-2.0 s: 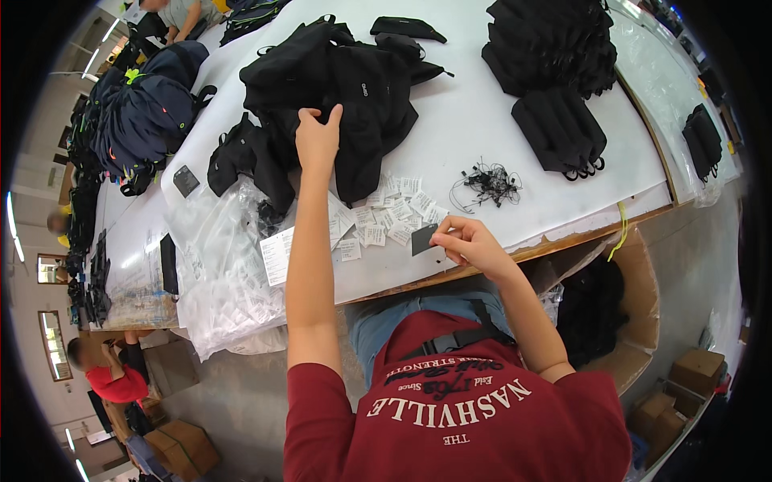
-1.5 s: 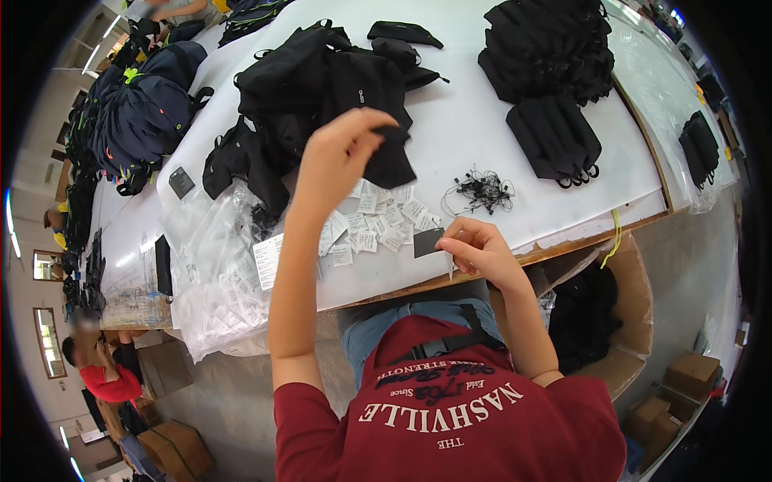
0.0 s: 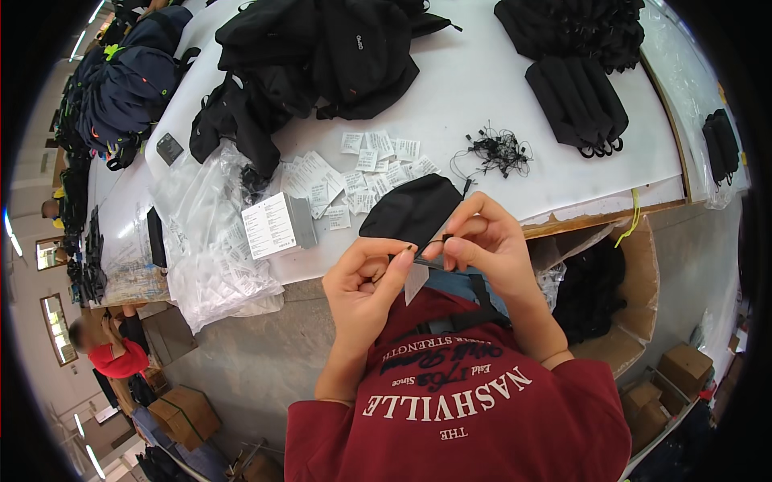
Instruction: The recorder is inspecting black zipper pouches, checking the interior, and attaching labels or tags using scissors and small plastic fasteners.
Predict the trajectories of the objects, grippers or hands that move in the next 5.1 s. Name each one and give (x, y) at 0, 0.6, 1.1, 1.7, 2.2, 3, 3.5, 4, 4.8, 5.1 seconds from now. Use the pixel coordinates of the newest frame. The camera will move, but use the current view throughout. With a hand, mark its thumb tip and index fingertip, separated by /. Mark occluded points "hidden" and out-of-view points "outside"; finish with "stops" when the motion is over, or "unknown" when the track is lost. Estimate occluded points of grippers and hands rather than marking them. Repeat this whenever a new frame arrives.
black zipper pouch: (410, 210) (410, 210) (410, 210) (410, 210) (410, 210) (436, 237) (426, 260) (419, 247) (410, 252) (382, 244)
dark gray hang tag with string: (415, 281) (420, 288) (418, 290) (418, 292) (462, 254) hidden hidden hidden (451, 202) (485, 207)
left hand: (404, 254)/(402, 244) (423, 264)/(419, 261) (423, 262)/(416, 262) (420, 261)/(413, 264) (455, 281)/(453, 274) (406, 249)/(418, 238) (413, 269)/(425, 254) (399, 281)/(415, 263) (383, 263)/(385, 231) (363, 259)/(359, 254)
right hand: (449, 244)/(452, 227) (437, 243)/(443, 242) (427, 242)/(441, 245) (422, 248)/(440, 252) (471, 228)/(465, 234) (449, 235)/(471, 229) (437, 244)/(463, 239) (412, 217)/(433, 207) (454, 209)/(435, 209) (489, 221)/(473, 200)

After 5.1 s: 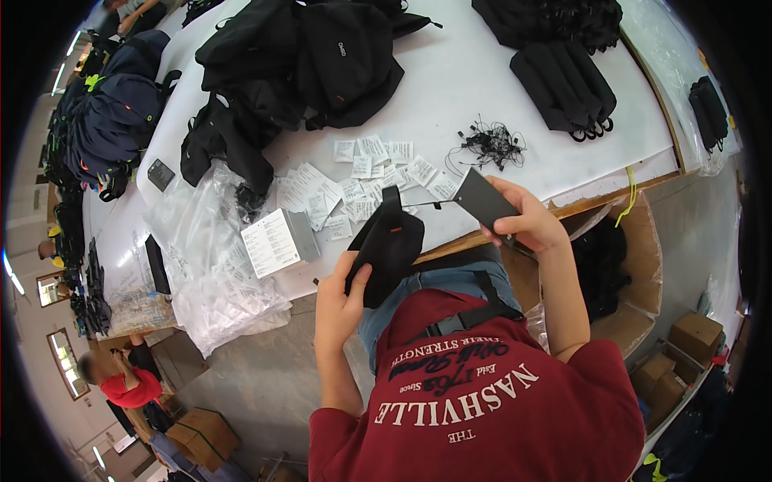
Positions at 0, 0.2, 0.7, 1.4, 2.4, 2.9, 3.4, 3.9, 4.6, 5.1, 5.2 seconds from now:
black zipper pouch: (386, 251) (420, 286) (436, 293) (424, 270) (420, 286) (425, 265) (397, 242) (377, 247) (404, 259) (410, 267) (421, 266)
dark gray hang tag with string: (485, 202) (524, 153) (472, 163) hidden hidden hidden hidden hidden hidden hidden hidden
left hand: (368, 267)/(363, 262) (403, 304)/(400, 294) (419, 307)/(413, 300) (418, 295)/(415, 282) (396, 210)/(382, 198) (383, 215)/(375, 210) (348, 241)/(322, 208) (363, 249)/(373, 220) (405, 265)/(402, 225) (397, 259)/(413, 232) (410, 251)/(409, 225)
right hand: (491, 216)/(472, 196) (518, 156)/(515, 160) (478, 152)/(467, 176) (431, 263)/(456, 256) (442, 309)/(446, 291) (453, 283)/(459, 271) (435, 267)/(434, 252) (419, 268)/(431, 261) (422, 200)/(432, 195) (426, 244)/(418, 186) (429, 241)/(426, 179)

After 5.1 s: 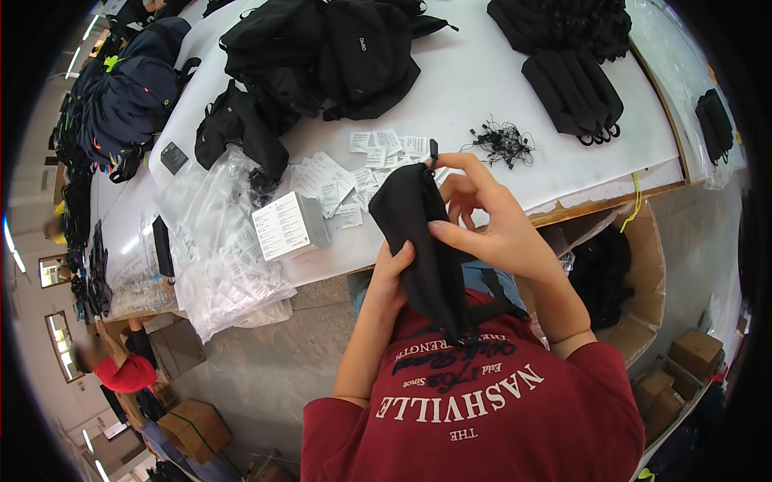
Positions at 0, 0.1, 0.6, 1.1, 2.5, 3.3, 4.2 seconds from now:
black zipper pouch: (422, 245) (432, 245) (440, 263) (440, 279) (455, 289) (394, 252) (412, 267)
left hand: (407, 245)/(424, 222) (420, 238)/(420, 216) (416, 226)/(407, 190) (410, 243)/(405, 231) (413, 229)/(423, 227) (320, 192)/(336, 195) (351, 204)/(377, 211)
right hand: (438, 227)/(432, 171) (441, 224)/(440, 165) (443, 237)/(429, 183) (443, 223)/(434, 212) (442, 237)/(451, 225) (445, 285)/(441, 267) (419, 263)/(426, 242)

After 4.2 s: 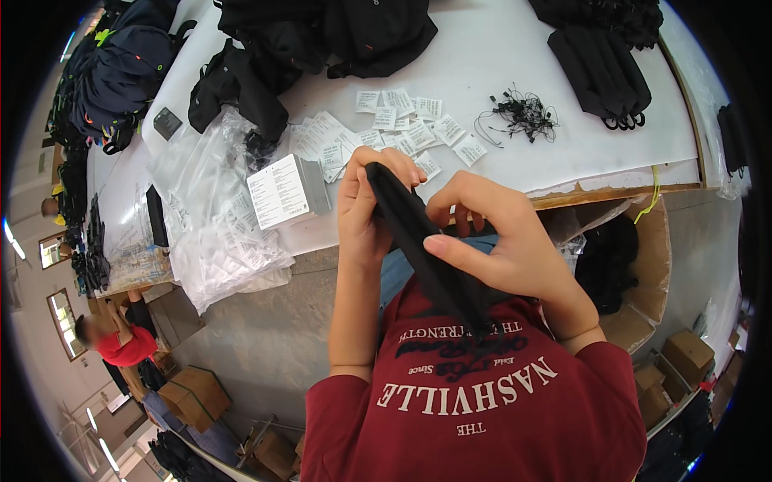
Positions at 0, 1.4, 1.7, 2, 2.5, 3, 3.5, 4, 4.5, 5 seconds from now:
black zipper pouch: (425, 247) (423, 231) (431, 223) (406, 204) (446, 232) (444, 236) (441, 237) (453, 244) (442, 238) (444, 225)
left hand: (357, 172)/(387, 181) (391, 141)/(416, 139) (390, 221)/(440, 215) (395, 218)/(413, 192) (433, 264)/(435, 197) (424, 256)/(439, 240) (410, 267)/(448, 219) (426, 275)/(449, 213) (431, 260)/(449, 210) (443, 260)/(406, 187)
right hand: (433, 244)/(441, 219) (439, 303)/(456, 285) (437, 245)/(447, 235) (440, 272)/(444, 260) (497, 157)/(505, 153) (484, 179)/(493, 172) (467, 223)/(478, 209) (488, 198)/(504, 189) (478, 220)/(486, 210) (489, 183)/(494, 160)

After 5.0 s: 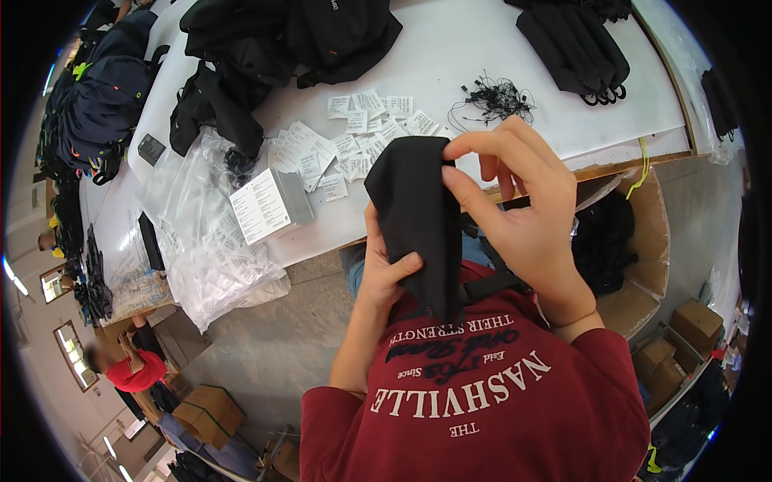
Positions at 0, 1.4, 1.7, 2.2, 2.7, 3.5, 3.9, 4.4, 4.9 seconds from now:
black zipper pouch: (420, 223) (422, 269) (421, 270) (417, 275) (404, 282) (399, 278) (393, 280) (393, 274) (399, 265)
left hand: (425, 258)/(383, 188) (412, 235)/(387, 205) (402, 230)/(384, 212) (401, 236)/(394, 229) (393, 242)/(387, 236) (382, 242)/(376, 234) (382, 243)/(380, 236) (359, 256)/(368, 252) (376, 231)/(378, 225)
right hand: (457, 176)/(458, 152) (437, 220)/(437, 198) (438, 223)/(448, 211) (432, 231)/(448, 220) (423, 249)/(442, 236) (415, 253)/(428, 242) (416, 243)/(431, 230) (420, 231)/(434, 219) (425, 219)/(434, 202)

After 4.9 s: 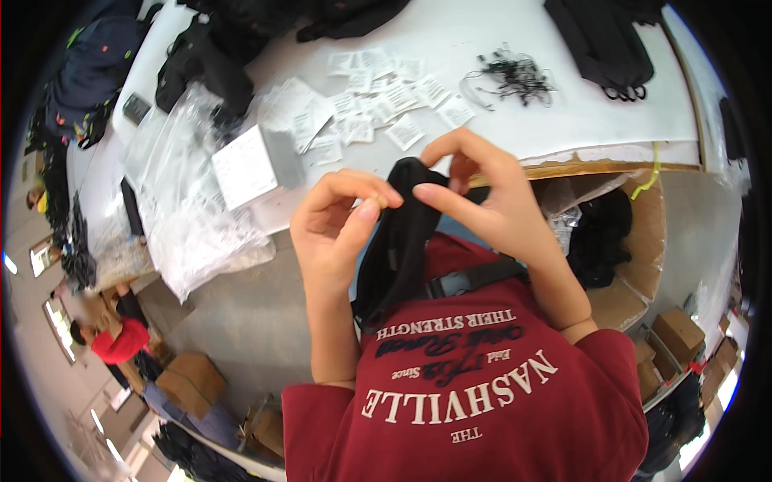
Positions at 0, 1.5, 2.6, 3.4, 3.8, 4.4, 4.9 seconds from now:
black zipper pouch: (396, 245) (413, 235) (389, 256) (396, 281) (389, 279) (379, 287) (357, 290)
thread snips with yellow cord: hidden (643, 148) (428, 165) (435, 189) (441, 183) (410, 199) (429, 225)
left hand: (372, 205)/(374, 198) (401, 194)/(404, 194) (357, 225)/(340, 192) (401, 240)/(398, 239) (399, 228)/(380, 185) (391, 234)/(400, 217) (351, 244)/(347, 222)
right hand: (428, 194)/(439, 176) (636, 146)/(643, 155) (405, 188)/(415, 189) (414, 219)/(404, 207) (409, 206)/(418, 202) (402, 222)/(409, 215) (441, 243)/(446, 209)

